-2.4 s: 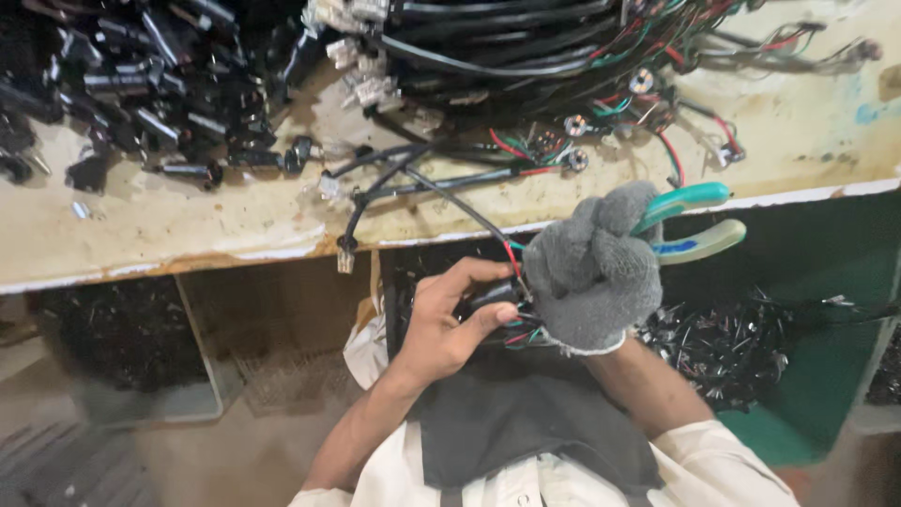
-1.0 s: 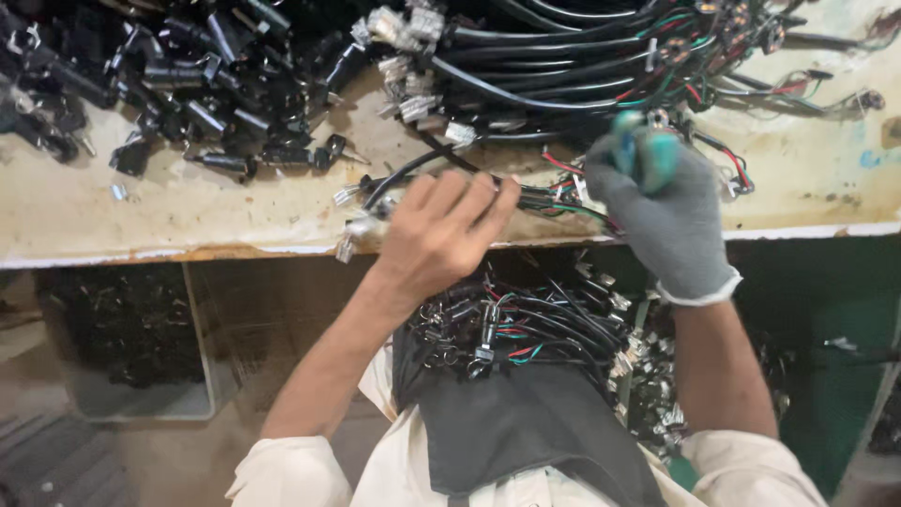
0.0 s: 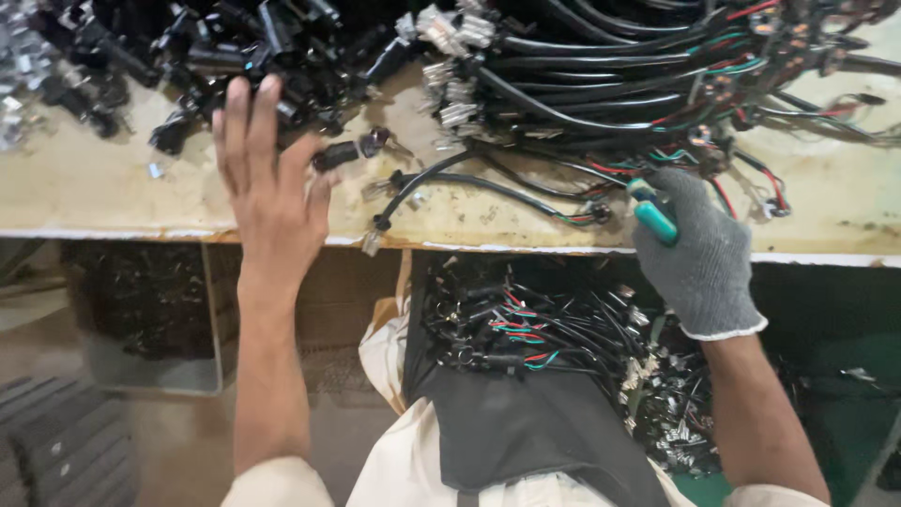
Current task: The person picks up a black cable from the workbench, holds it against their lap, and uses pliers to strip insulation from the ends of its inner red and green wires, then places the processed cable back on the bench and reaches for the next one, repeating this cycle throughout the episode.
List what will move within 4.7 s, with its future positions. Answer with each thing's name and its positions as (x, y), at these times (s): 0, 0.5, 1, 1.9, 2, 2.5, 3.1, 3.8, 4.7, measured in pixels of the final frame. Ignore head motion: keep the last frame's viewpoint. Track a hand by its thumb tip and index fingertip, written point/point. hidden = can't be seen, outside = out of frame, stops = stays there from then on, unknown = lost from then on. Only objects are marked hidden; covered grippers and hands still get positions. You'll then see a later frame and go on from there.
green-handled pliers: (649, 211) (604, 372) (617, 320) (849, 360) (825, 313) (580, 241) (674, 177) (766, 326) (547, 172)
black cable with colored wires: (524, 179) (538, 196) (519, 190) (515, 222) (520, 231) hidden hidden hidden hidden
black cable with colored wires: (500, 191) (500, 191) (500, 191) (500, 191) (500, 191) (487, 179) (532, 208) (459, 249) hidden
black cable with colored wires: hidden (440, 194) (440, 194) (440, 194) (440, 194) (440, 194) (440, 194) (440, 194) (418, 203)
black key switch barrel: (338, 155) (526, 302) (533, 307) (545, 343) (569, 353) hidden hidden hidden hidden
black key switch barrel: hidden hidden hidden hidden hidden hidden (473, 237) (526, 317) (480, 325)
left hand: (337, 159)/(322, 145) (540, 317)/(554, 274) (556, 326)/(558, 285) (575, 375)/(588, 322) (573, 378)/(585, 321) (389, 86)/(384, 28) (478, 248)/(489, 216) (539, 323)/(549, 297) (480, 374)/(508, 328)
right hand: (641, 225)/(657, 185) (570, 335)/(567, 320) (586, 299)/(593, 303) (676, 336)/(681, 310) (660, 303)/(673, 271) (598, 252)/(582, 229) (606, 220)/(613, 191) (633, 315)/(632, 317) (518, 186)/(555, 176)

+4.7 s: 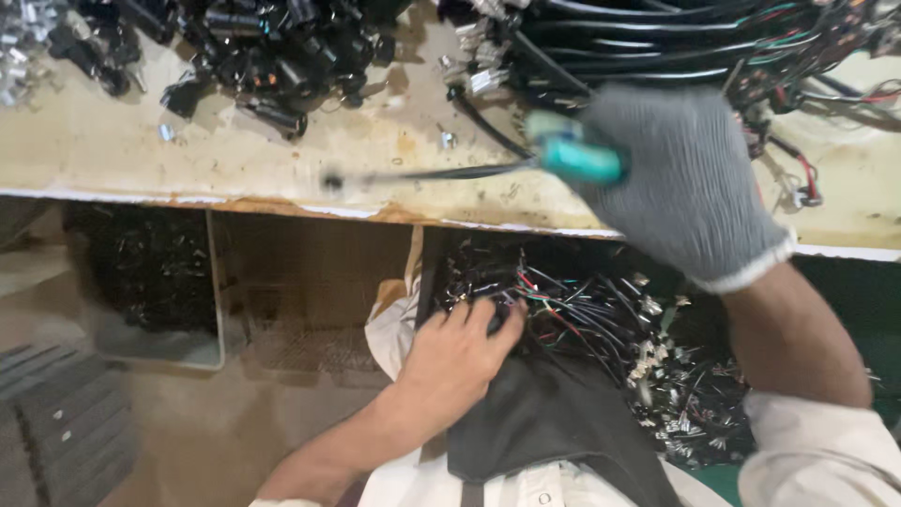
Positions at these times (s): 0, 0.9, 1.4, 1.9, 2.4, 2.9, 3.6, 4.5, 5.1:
green-handled pliers: (574, 149) (582, 216) (556, 351) (788, 295) (672, 145) (602, 244) (676, 252) (804, 357) (637, 222)
black cable with colored wires: (443, 173) (509, 155) (475, 231) (492, 272) hidden hidden hidden hidden hidden
black cable with colored wires: hidden hidden (546, 96) (546, 96) (555, 100) (544, 156) (527, 171) (489, 239) hidden
black key switch barrel: hidden (523, 272) (523, 290) (534, 329) hidden hidden hidden hidden hidden
black key switch barrel: hidden hidden hidden hidden hidden hidden (501, 260) (537, 322) hidden
left hand: (490, 356)/(522, 311) (531, 280)/(534, 236) (549, 296)/(556, 277) (560, 351)/(565, 312) (475, 275)/(490, 249) (349, 69)/(353, 43) (509, 279)/(527, 249) (566, 344)/(576, 291) (360, 168)/(343, 117)
right hand: (543, 163)/(582, 154) (604, 215)/(597, 172) (566, 318)/(548, 298) (676, 318)/(679, 317) (671, 148)/(687, 111) (617, 239)/(630, 222) (605, 281)/(628, 268) (698, 323)/(685, 346) (615, 193)/(635, 186)

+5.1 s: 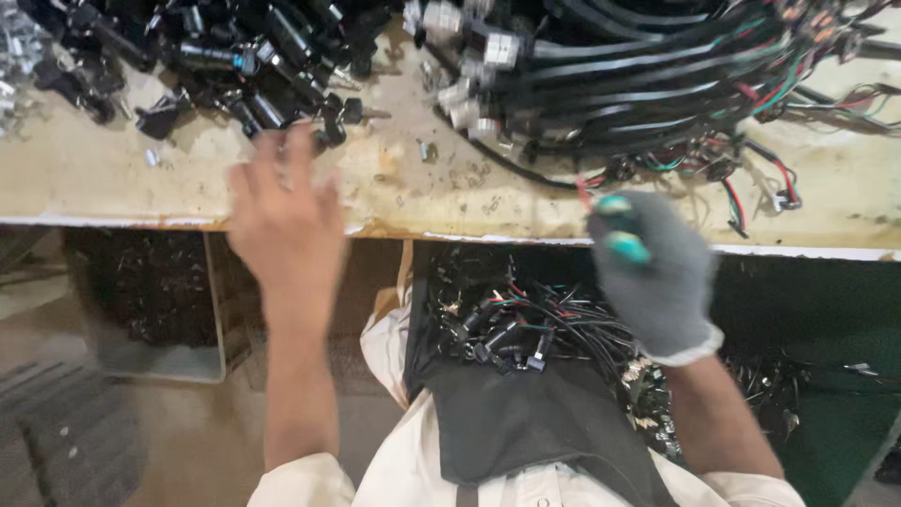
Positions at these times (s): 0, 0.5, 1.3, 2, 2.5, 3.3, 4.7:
green-handled pliers: (619, 230) (556, 209) (748, 271) (634, 142) (591, 218) (563, 212) (724, 253)
black cable with colored wires: hidden (571, 170) (558, 198) (564, 300) (561, 301) hidden hidden
black cable with colored wires: hidden hidden hidden (509, 184) (491, 188) (479, 158) (490, 205)
black key switch barrel: (298, 145) (494, 269) (529, 272) (495, 288) (473, 299) hidden hidden
black key switch barrel: hidden hidden hidden hidden (282, 33) (509, 283) (515, 311)
left hand: (343, 184)/(323, 137) (520, 296)/(508, 249) (543, 288)/(545, 250) (534, 374)/(579, 342) (280, 77)/(308, 32) (533, 310)/(543, 271) (538, 324)/(533, 276)
right hand: (597, 201)/(616, 194) (584, 221)/(598, 177) (669, 245)/(650, 271) (603, 143)/(609, 121) (633, 225)/(616, 186) (594, 211)/(578, 179) (645, 274)/(645, 277)

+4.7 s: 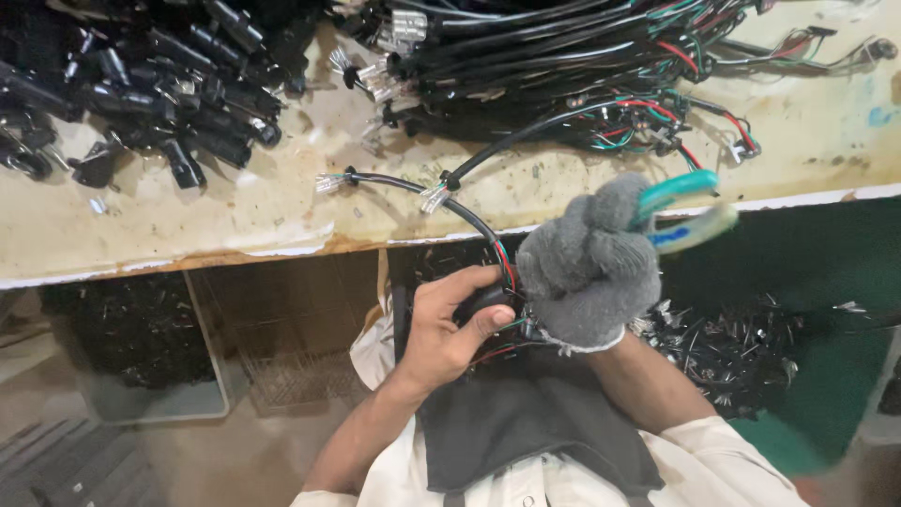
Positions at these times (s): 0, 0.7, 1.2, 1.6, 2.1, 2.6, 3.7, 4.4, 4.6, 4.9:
green-handled pliers: (676, 215) (678, 128) (550, 196) (654, 175) (578, 278) (704, 284) (613, 312) (656, 227) (540, 329) (692, 261)
black cable with colored wires: (535, 128) (546, 115) (486, 141) (504, 148) (463, 186) (456, 216) hidden hidden hidden hidden
black cable with colored wires: hidden hidden hidden hidden hidden hidden (529, 185) (469, 155) (415, 201) (425, 181)
black key switch barrel: hidden hidden hidden (450, 234) (492, 284) (498, 332) hidden hidden hidden hidden
black key switch barrel: hidden hidden hidden hidden hidden hidden (426, 199) (460, 242) (482, 274) (478, 280)
left hand: (511, 313)/(500, 265) (436, 263)/(439, 234) (303, 72)/(279, 38) (441, 241)/(445, 191) (509, 294)/(508, 259) (522, 336)/(521, 293) (452, 205)/(434, 153) (468, 244)/(477, 211) (506, 278)/(513, 249) (500, 288)/(501, 257)
right hand: (603, 248)/(606, 250) (651, 136)/(672, 118) (566, 204)/(584, 183) (589, 223)/(586, 207) (524, 294)/(518, 263) (634, 293)/(634, 289) (574, 279)/(589, 252) (570, 216)/(577, 214) (534, 301)/(537, 285) (615, 257)/(611, 249)

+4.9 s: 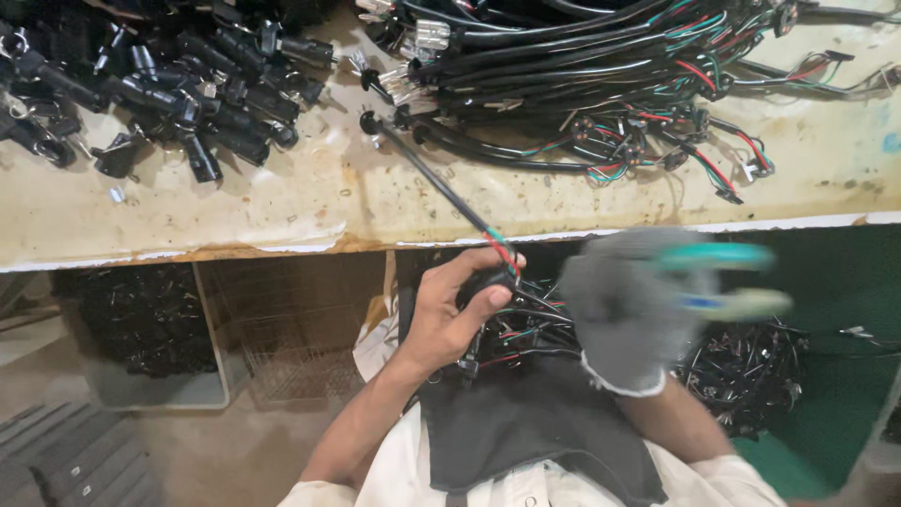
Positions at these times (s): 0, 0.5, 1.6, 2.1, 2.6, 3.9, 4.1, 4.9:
green-handled pliers: (704, 280) (590, 203) (669, 230) (576, 272) (599, 313) (589, 238) (592, 221) (640, 257)
black cable with colored wires: hidden (465, 149) (489, 179) (434, 219) (450, 217) hidden hidden hidden
black cable with colored wires: hidden hidden (497, 162) (497, 162) (497, 162) (488, 178) (489, 173) (495, 186)
black key switch barrel: hidden hidden (497, 274) (502, 291) (508, 306) hidden hidden hidden
black key switch barrel: hidden hidden hidden hidden hidden (264, 104) (276, 104) (448, 258)
left hand: (508, 296)/(510, 265) (501, 341)/(533, 281) (501, 281)/(522, 257) (527, 296)/(521, 261) (532, 309)/(535, 277) (358, 214)/(360, 178) (262, 122)/(281, 80) (439, 268)/(465, 231)
right hand: (626, 271)/(622, 263) (555, 191)/(585, 170) (584, 251)/(588, 227) (545, 271)/(551, 251) (541, 303)/(542, 298) (590, 226)/(598, 189) (600, 235)/(600, 201) (578, 267)/(598, 251)

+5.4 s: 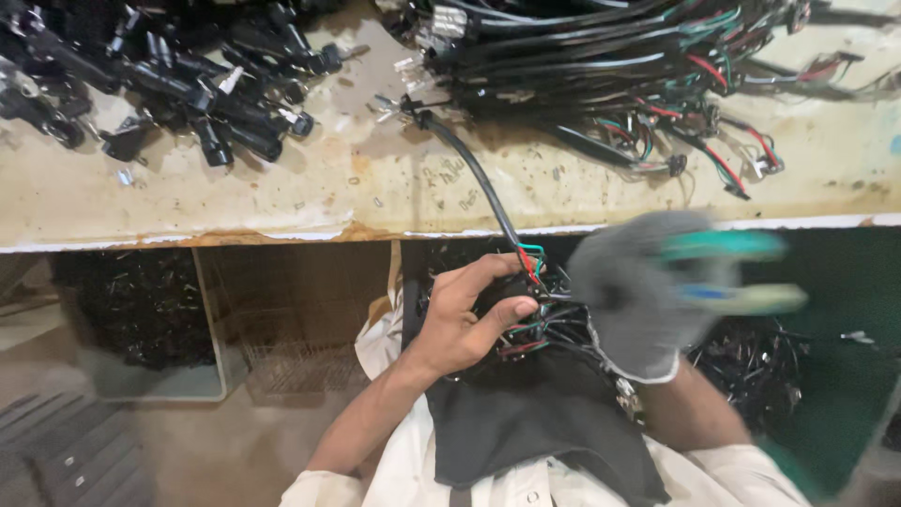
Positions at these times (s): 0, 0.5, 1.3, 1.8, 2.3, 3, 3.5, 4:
green-handled pliers: (711, 272) (592, 138) (608, 227) (646, 203) (593, 350) (693, 191) (637, 173) (570, 158)
black cable with colored wires: (479, 176) (464, 261) hidden hidden hidden hidden hidden hidden
black cable with colored wires: hidden hidden (575, 154) (592, 155) (530, 190) (508, 207) hidden hidden
black key switch barrel: (507, 293) (520, 351) hidden hidden hidden hidden hidden hidden
black key switch barrel: hidden hidden hidden (463, 238) (519, 285) (521, 320) hidden hidden
left hand: (530, 309)/(524, 273) (548, 348)/(553, 270) (241, 57)/(230, 35) (466, 251)/(473, 218) (533, 292)/(544, 265) (538, 333)/(534, 267) (492, 352)/(510, 311) (261, 152)/(271, 93)
right hand: (580, 291)/(588, 288) (520, 149)/(527, 140) (599, 229)/(624, 201) (641, 228)/(667, 201) (564, 312)/(561, 289) (635, 239)/(634, 244) (603, 172)/(616, 134) (575, 165)/(597, 143)

